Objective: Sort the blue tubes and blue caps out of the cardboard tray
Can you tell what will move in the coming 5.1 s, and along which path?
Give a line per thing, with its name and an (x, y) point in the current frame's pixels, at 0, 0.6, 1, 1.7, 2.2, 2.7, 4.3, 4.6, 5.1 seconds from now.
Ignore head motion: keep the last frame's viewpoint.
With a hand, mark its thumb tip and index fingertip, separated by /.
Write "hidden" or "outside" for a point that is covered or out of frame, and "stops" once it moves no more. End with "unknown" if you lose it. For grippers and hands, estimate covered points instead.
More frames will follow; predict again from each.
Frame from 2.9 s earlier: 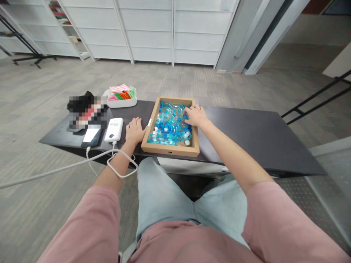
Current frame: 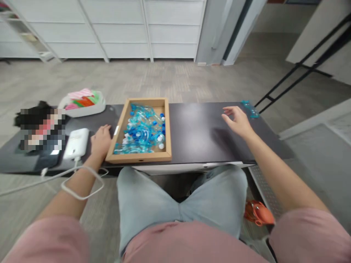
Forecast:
clear blue straight tube: hidden (132, 145) (138, 120) (204, 132) (216, 131) (219, 133) (235, 111) (240, 109) (243, 109)
left hand: (111, 133)/(110, 127) (117, 132)/(112, 126) (118, 133)/(112, 126) (114, 130)/(109, 127) (111, 132)/(111, 126) (111, 132)/(110, 127) unknown
right hand: (221, 116)/(221, 110) (136, 146)/(137, 145) (138, 120)/(146, 120) (212, 136)/(205, 129) (214, 141)/(212, 134) (231, 135)/(227, 129) (236, 122)/(236, 117) (237, 118)/(240, 115) (240, 118)/(243, 115)

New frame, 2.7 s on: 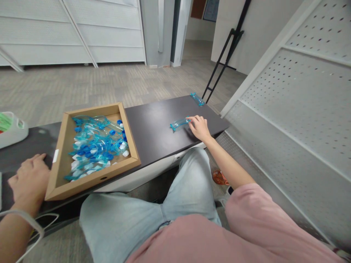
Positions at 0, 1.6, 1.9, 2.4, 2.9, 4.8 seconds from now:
clear blue straight tube: (180, 124) (188, 103) (191, 101) (193, 101) stops
right hand: (189, 123)/(185, 119) (191, 112)/(191, 108) (191, 108)/(193, 105) (193, 108)/(195, 105) (197, 107)/(199, 104) (163, 126)/(161, 119)

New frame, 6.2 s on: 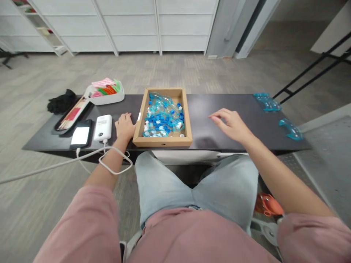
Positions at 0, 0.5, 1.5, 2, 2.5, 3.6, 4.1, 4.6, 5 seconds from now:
clear blue curved tube: hidden (158, 132) (265, 121) (280, 128) (280, 129) (284, 131) stops
short clear blue tube: hidden hidden hidden hidden hidden (194, 109) (227, 116) (224, 100) (217, 96)
right hand: (211, 118)/(208, 120) (156, 137)/(156, 132) (258, 126)/(264, 123) (277, 134)/(276, 132) (274, 129)/(278, 126) (192, 112)/(189, 103) (223, 122)/(222, 108) (219, 104)/(219, 96) (214, 99)/(213, 93)

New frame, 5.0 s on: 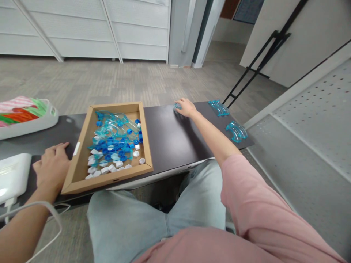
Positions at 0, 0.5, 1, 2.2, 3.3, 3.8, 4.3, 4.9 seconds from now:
short clear blue tube: (178, 106) (205, 104) (203, 106) (206, 105) stops
short clear blue tube: hidden hidden hidden (105, 128) (208, 109) (206, 109) (205, 107) (207, 111)
right hand: (176, 109)/(174, 103) (205, 107)/(202, 102) (202, 106)/(202, 98) (111, 129)/(110, 128) (204, 112)/(207, 109) (203, 111)/(206, 104) (202, 109)/(203, 103) (122, 146)/(120, 139)

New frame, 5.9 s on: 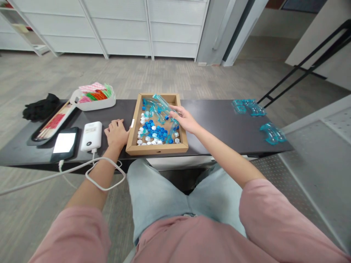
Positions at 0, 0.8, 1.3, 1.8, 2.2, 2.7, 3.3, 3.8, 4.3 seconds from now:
clear blue straight tube: (163, 104) (223, 97) (227, 106) stops
clear blue straight tube: hidden hidden hidden hidden (159, 135) (168, 104) (215, 107) (222, 106) (223, 106)
right hand: (168, 112)/(165, 107) (219, 102)/(220, 98) (225, 110)/(226, 110) (199, 107)/(199, 103) (162, 141)/(156, 139) (176, 111)/(172, 111) (213, 112)/(214, 108) (218, 110)/(222, 106) (171, 132)/(167, 116)

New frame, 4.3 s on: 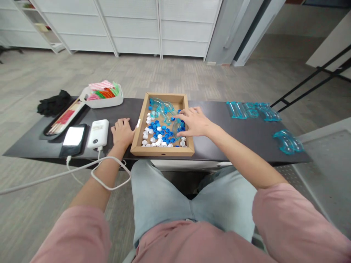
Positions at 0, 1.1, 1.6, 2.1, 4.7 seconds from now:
clear blue curved tube: (177, 126) (223, 115) (260, 139) (271, 140) (279, 140)
right hand: (177, 134)/(174, 117) (225, 119)/(225, 112) (263, 144)/(256, 138) (281, 139)/(274, 134) (258, 149)/(257, 142)

